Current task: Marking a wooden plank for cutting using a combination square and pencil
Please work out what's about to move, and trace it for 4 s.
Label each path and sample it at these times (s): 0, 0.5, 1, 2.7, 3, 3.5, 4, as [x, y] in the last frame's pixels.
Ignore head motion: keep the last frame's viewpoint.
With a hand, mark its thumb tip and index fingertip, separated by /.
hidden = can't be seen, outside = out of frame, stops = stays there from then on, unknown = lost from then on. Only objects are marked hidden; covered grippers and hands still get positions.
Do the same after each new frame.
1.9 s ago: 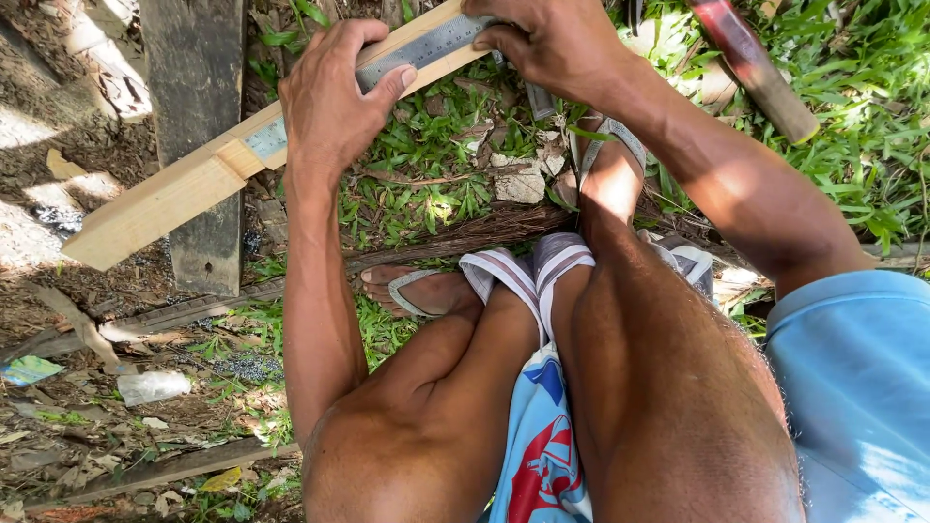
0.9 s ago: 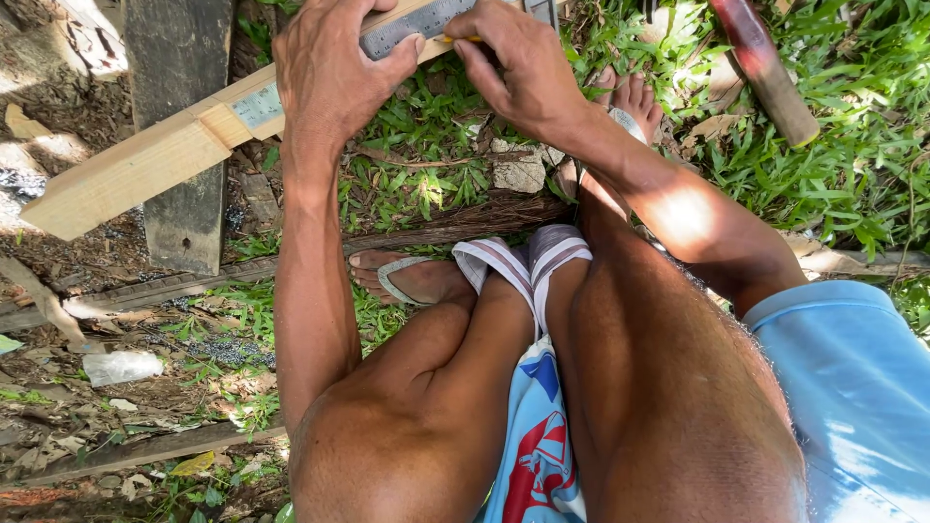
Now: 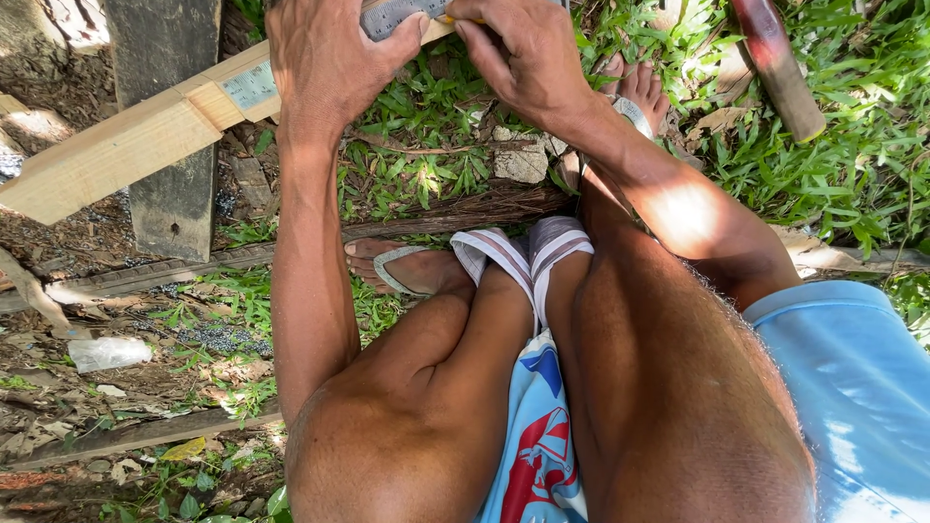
metal try square: [400, 13] [398, 13] [431, 2] outside [451, 35] outside [316, 119]
short orange pencil: [445, 19] [444, 17] outside hidden outside outside outside
left hand: [416, 21]/outside [416, 20]/outside [413, 26]/outside [411, 8]/outside [424, 49]/[405, 52] [546, 190]/[518, 86] [74, 21]/outside
right hand: [460, 21]/[451, 17] [459, 20]/[451, 13] outside unknown

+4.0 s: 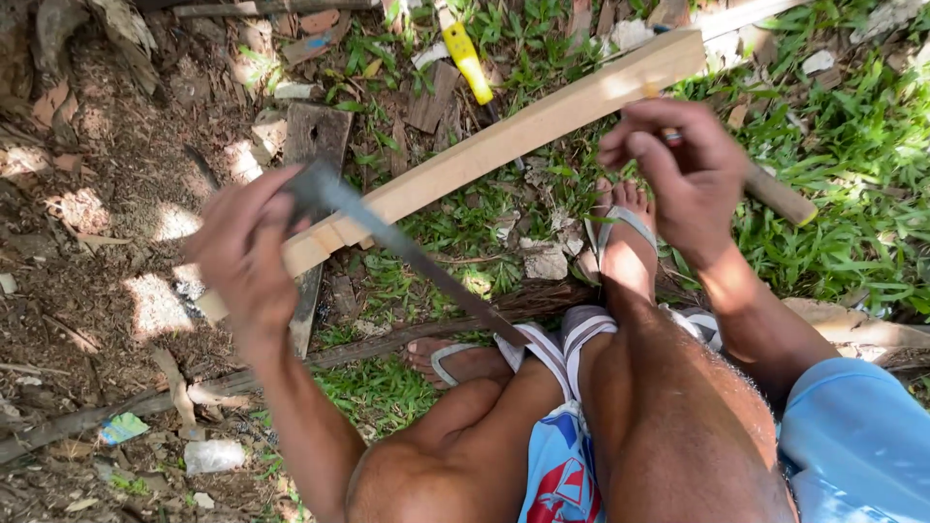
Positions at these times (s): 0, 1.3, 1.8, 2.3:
light wooden plank: [453, 167] [453, 167] [453, 167] [447, 198]
metal try square: [385, 235] [469, 192] [475, 197] [474, 214]
short orange pencil: [651, 99] [488, 197] [484, 182] [524, 112]
left hand: [282, 199]/[296, 173] [430, 159]/[419, 143] [428, 158]/[415, 143] [424, 166]/[411, 169]
right hand: [635, 137]/[624, 119] [485, 199]/[490, 197] [489, 191]/[494, 202] [530, 173]/[526, 124]

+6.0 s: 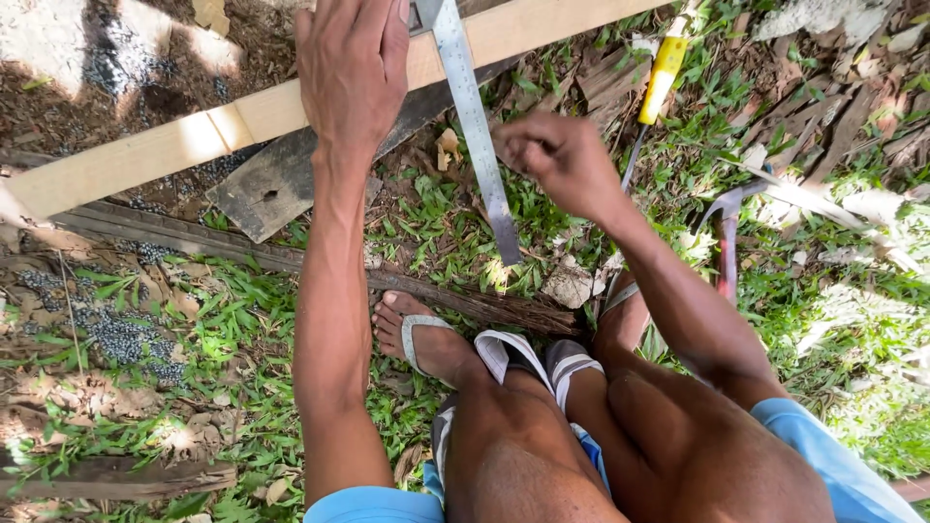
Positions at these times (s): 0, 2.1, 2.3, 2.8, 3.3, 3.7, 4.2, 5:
light wooden plank: [487, 35] [487, 35] [487, 35] [446, 101] [421, 117] [390, 152] stops
metal try square: [468, 105] [444, 125] [503, 72] [813, 81] [526, 153] [410, 198] [413, 205] [413, 208]
short orange pencil: hidden hidden [485, 124] [504, 184] [519, 232] [431, 254] [429, 246] [444, 196]
left hand: [398, 11]/outside [350, 23]/outside [404, 70]/[342, 16] [397, 179]/[368, 168] [393, 200]/[370, 180] [277, 251]/[256, 227] [382, 196]/[350, 160] [384, 205]/[361, 164]
right hand: [522, 146]/[494, 138] [456, 174]/[444, 159] [505, 133]/[492, 132] [820, 130]/[758, 167] [558, 189]/[539, 220] [452, 226]/[439, 253] [448, 231]/[434, 246] [446, 210]/[445, 194]

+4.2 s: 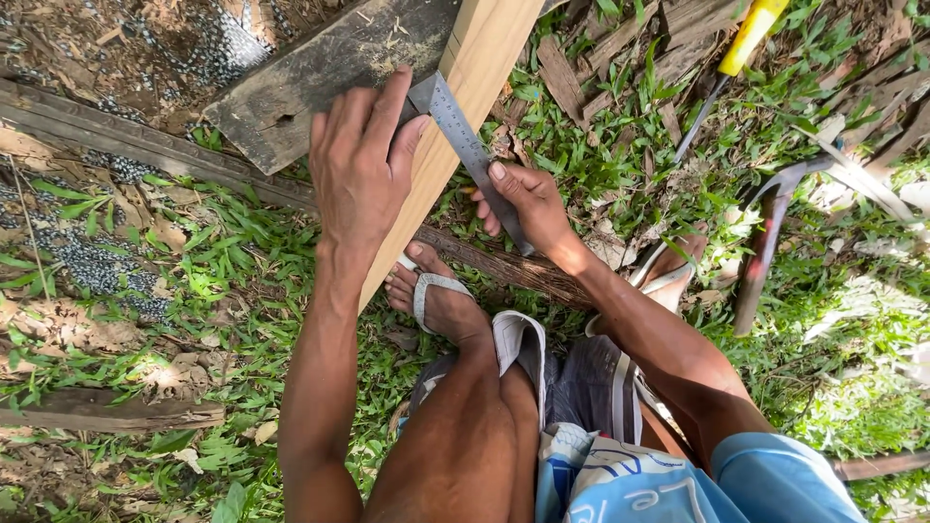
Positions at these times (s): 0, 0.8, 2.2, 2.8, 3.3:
short orange pencil: [471, 190] [508, 131] [501, 122] [475, 94] [458, 109]
right hand: [496, 175]/[476, 190] [507, 147]/[509, 128] [498, 132]/[500, 120] [478, 113]/[481, 99] [461, 128]/[464, 109]

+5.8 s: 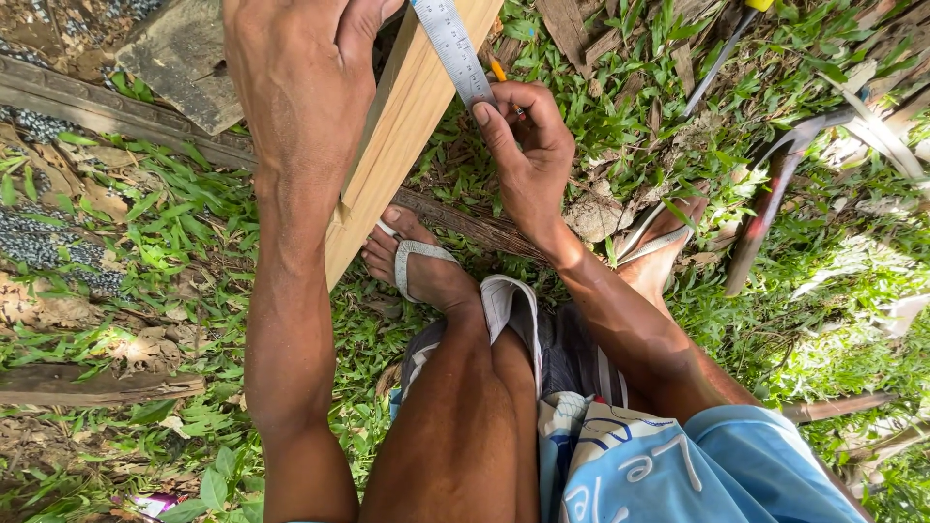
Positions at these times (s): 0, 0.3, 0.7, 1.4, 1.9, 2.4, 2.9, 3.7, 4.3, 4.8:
light wooden plank: [450, 32] [450, 32] [450, 32] [450, 32] [450, 32] [450, 32] [450, 32] [450, 32] outside outside
metal try square: [455, 51] [449, 34] [444, 16] [448, 26] [448, 31] [444, 24] [442, 28] [429, 103] outside outside
short orange pencil: [497, 68] [501, 67] [499, 65] [497, 16] [484, 9] [465, 1] [471, 24] outside outside outside
left hand: outside outside [405, 4]/outside outside outside outside outside [369, 90]/[328, 18] [430, 97]/[380, 62] [423, 114]/[365, 88]
right hand: [480, 111]/[487, 99] [483, 110]/[486, 97] [485, 110]/[489, 94] [499, 50]/[498, 16] [491, 40]/[487, 1] [477, 37]/outside [488, 61]/[477, 32] [483, 184]/[452, 173] outside [604, 16]/outside

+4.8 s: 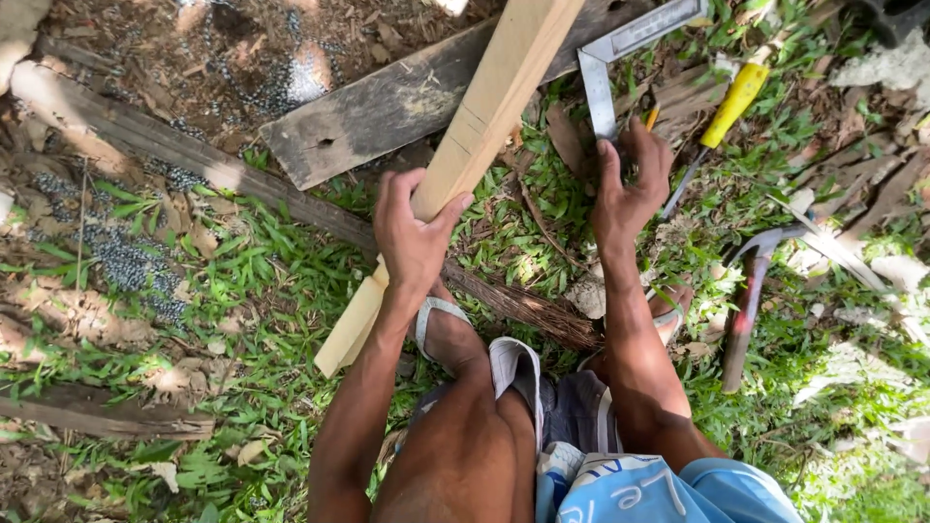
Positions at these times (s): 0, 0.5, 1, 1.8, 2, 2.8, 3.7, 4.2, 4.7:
light wooden plank: [501, 84] [478, 89] [478, 52] [591, 44] stops
metal try square: [599, 102] [602, 113] [852, 157] [604, 244] [393, 96] [447, 108] stops
short orange pencil: [651, 118] [632, 117] hidden hidden hidden hidden [499, 133] [486, 115] hidden
left hand: [466, 194]/[426, 173] [423, 187]/[398, 176] [455, 143]/[400, 68] [441, 178]/[452, 149] [480, 216]/[480, 201] [493, 150]/[427, 57] [495, 143]/[428, 62] stops
right hand: [601, 140]/[630, 117] [595, 140]/[614, 125] [840, 171]/[838, 143] [554, 183]/[530, 196] [558, 187]/[538, 176] [506, 166]/[496, 161] [509, 164]/[496, 162] [499, 139]/[497, 123] [519, 140]/[500, 132]

